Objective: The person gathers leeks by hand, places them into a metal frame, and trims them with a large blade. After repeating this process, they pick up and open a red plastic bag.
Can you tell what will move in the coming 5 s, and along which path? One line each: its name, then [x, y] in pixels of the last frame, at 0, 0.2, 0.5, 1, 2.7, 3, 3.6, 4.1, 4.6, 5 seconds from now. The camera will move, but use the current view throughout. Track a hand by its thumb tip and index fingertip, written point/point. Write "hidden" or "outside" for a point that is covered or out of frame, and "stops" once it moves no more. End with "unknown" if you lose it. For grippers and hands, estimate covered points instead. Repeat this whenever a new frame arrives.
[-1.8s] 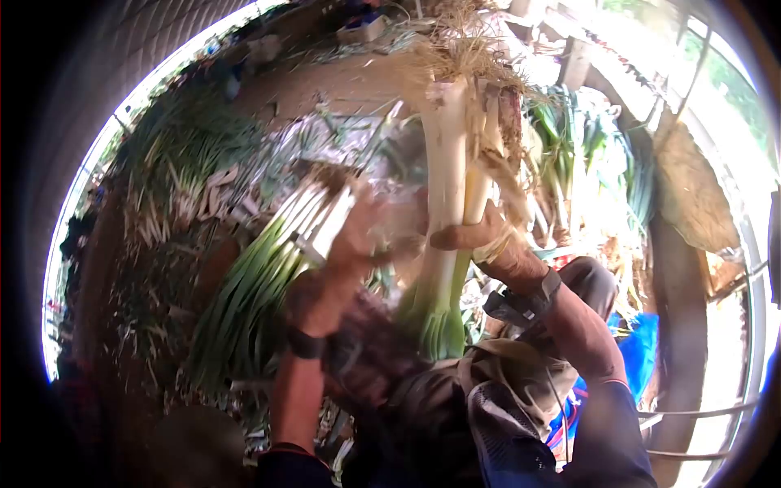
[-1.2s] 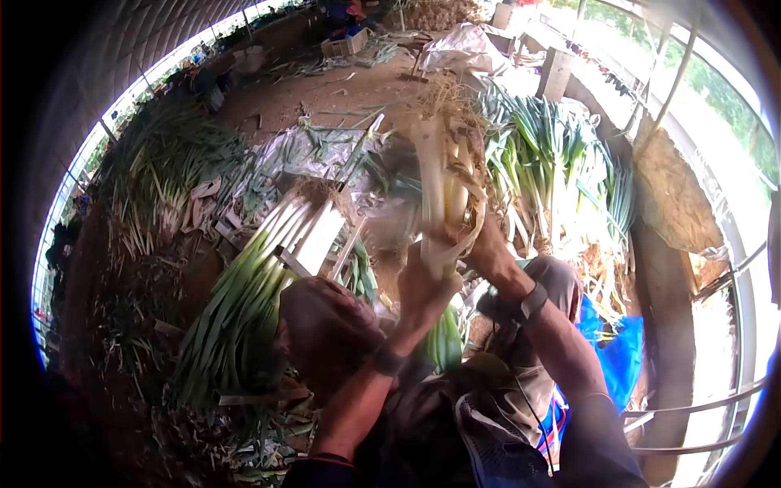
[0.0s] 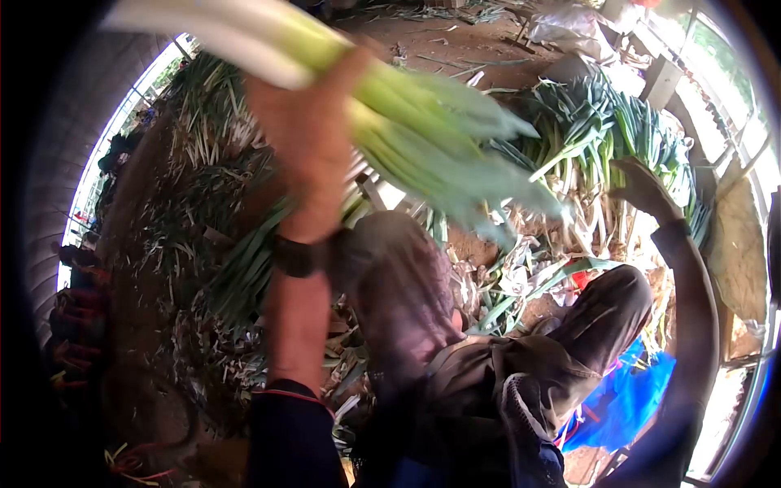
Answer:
bunch of leeks: [342, 76] [186, 106] [160, 140] [335, 184] [373, 189] hidden hidden hidden hidden hidden
bunch of leeks: hidden hidden hidden hidden [545, 171] [545, 171] [545, 171] [547, 186] [502, 210] [564, 142]
bunch of leeks: [564, 152] [564, 152] [564, 152] [564, 152] [564, 152] [554, 156] [569, 181] [594, 167] stops
left hand: [366, 52]/[340, 34] [167, 60]/[143, 46] [163, 164]/[143, 121] [343, 190]/[336, 170] [328, 232]/[324, 195] [320, 238]/[318, 201] [326, 235]/[319, 198] stops
right hand: [614, 190]/[618, 162] [580, 157]/[582, 152] [517, 174]/[510, 160] [481, 216]/[476, 205] [484, 214]/[485, 215] [512, 178]/[517, 190] [567, 247]/[580, 230] [556, 251]/[573, 233] [481, 270]/[488, 261] [566, 187]/[565, 182]

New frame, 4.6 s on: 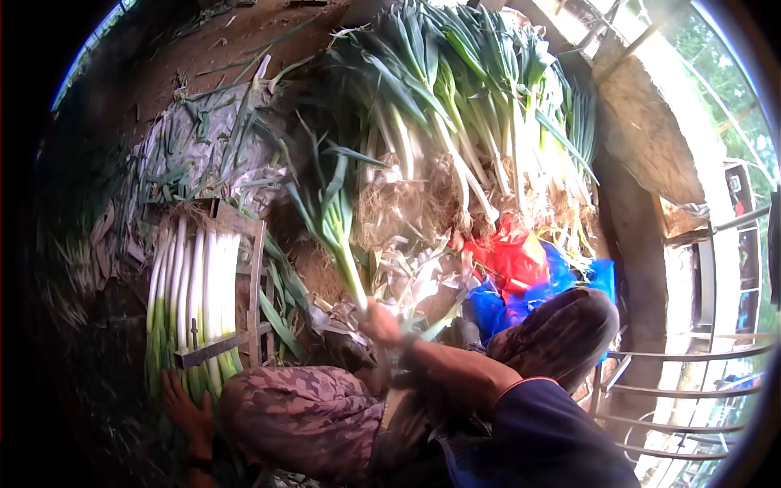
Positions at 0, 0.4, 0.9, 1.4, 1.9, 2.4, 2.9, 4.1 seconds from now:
bunch of leeks: [343, 253] [383, 134] [443, 126] [447, 91] [384, 370] outside [363, 447] [296, 412]
right hand: [361, 313]/[362, 296] [410, 178]/[407, 169] [449, 186]/[462, 184] [504, 117]/[505, 116] [545, 250]/[536, 245] [566, 417]/[527, 442] [409, 410]/[402, 339] [250, 334]/[200, 320]

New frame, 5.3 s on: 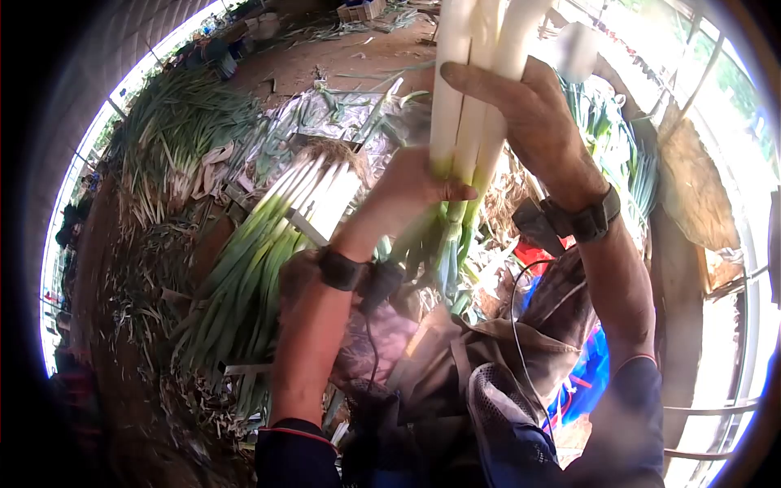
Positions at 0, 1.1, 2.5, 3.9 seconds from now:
bunch of leeks: [466, 140] [487, 162] [81, 226] [242, 204]
left hand: [473, 186]/[465, 162] [489, 195]/[463, 186] [79, 234]/[75, 223] [229, 227]/[232, 226]
right hand: [455, 74]/[446, 74] [496, 93]/[471, 105] outside/[177, 30] [265, 238]/[249, 229]

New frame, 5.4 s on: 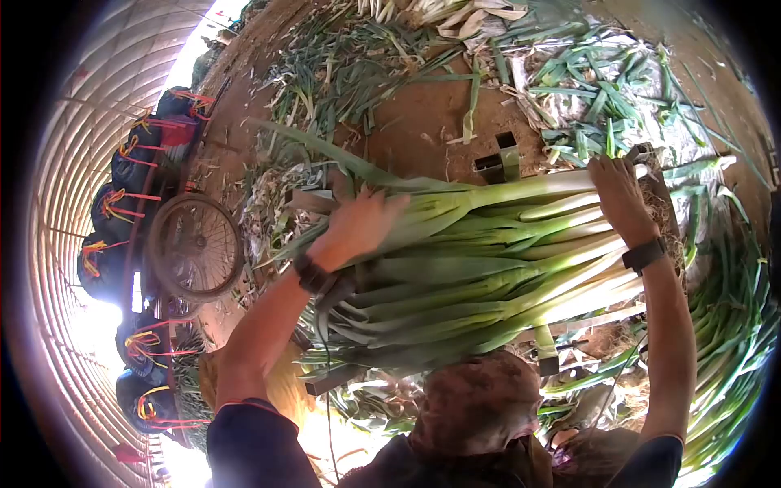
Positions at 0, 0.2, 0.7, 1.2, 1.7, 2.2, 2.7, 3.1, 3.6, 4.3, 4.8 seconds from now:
bunch of leeks: [470, 199] [466, 200] [490, 192] [482, 196] [489, 188] [564, 294] hidden hidden hidden hidden hidden
bunch of leeks: hidden hidden hidden hidden hidden hidden [694, 437] [694, 437] [700, 434] [633, 423] [673, 419]
left hand: [404, 221]/[394, 193] [379, 222]/[356, 192] [454, 167]/[458, 170] [405, 233]/[357, 225] [347, 235]/[330, 228] [425, 411]/[426, 357] unknown
right hand: [601, 175]/[594, 164] [606, 179]/[594, 162] [600, 176]/[594, 163] [606, 180]/[593, 161] [603, 172]/[591, 162] [721, 274]/[723, 252] unknown

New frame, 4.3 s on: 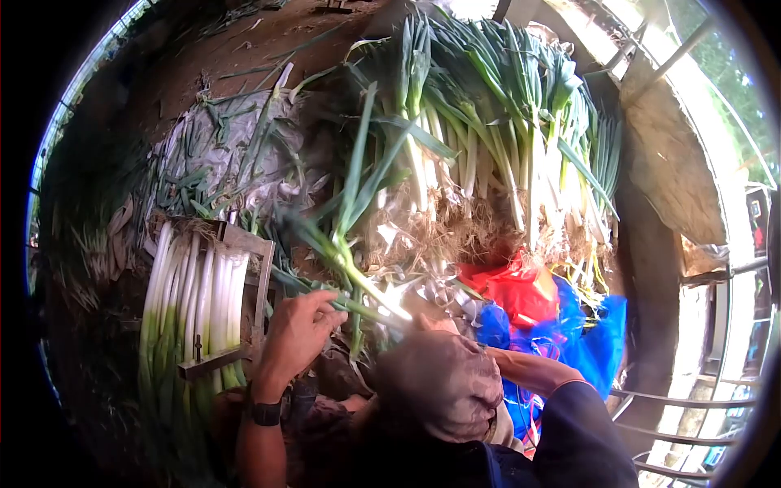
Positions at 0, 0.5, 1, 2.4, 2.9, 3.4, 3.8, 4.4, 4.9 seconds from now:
bunch of leeks: [354, 278] [359, 223] [352, 237] [335, 273] [334, 276] [348, 276] [346, 274] [364, 296] [354, 310]
single slender leek: hidden hidden hidden hidden [504, 157] [496, 148] [486, 157] [396, 248] [387, 255]
left hand: [343, 313]/[336, 295] [366, 339]/[357, 326] [383, 304]/[390, 312] [363, 327]/[360, 322] [365, 324]/[370, 318] [384, 333]/[383, 328] [385, 339]/[385, 333] [398, 357]/[398, 349] [394, 366]/[397, 355]
right hand: [404, 336]/[407, 325] [401, 286]/[414, 272] [413, 274]/[406, 260] [386, 322]/[389, 322] [450, 213]/[454, 195] [497, 166]/[501, 165] [481, 185]/[483, 190] [397, 297]/[390, 275] [395, 229]/[398, 240]

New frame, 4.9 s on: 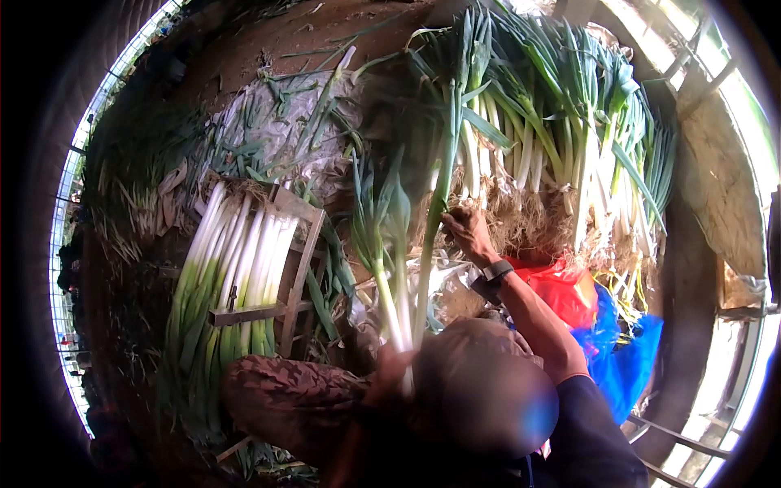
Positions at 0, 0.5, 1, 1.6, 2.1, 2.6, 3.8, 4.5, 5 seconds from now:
bunch of leeks: [390, 278] [388, 280] [369, 221] [385, 240] [411, 269] [369, 296] [216, 402] [234, 353] [266, 354]
single slender leek: [431, 232] [398, 234] [402, 182] hidden hidden hidden hidden hidden hidden
left hand: [421, 343]/[426, 334] [405, 345]/[415, 333] [396, 282]/[399, 264] [415, 304]/[415, 286] [407, 332]/[407, 322] [387, 360]/[389, 346] [208, 409]/[221, 380] [247, 370]/[246, 330] [285, 375]/[292, 336]
right hand: [443, 210]/[445, 222] [447, 289]/[456, 273] [483, 233]/[484, 215] [525, 177]/[529, 179] [422, 307]/[420, 303] [406, 323]/[395, 309] [263, 393]/[227, 366] [192, 355]/[206, 305] [234, 376]/[238, 344]

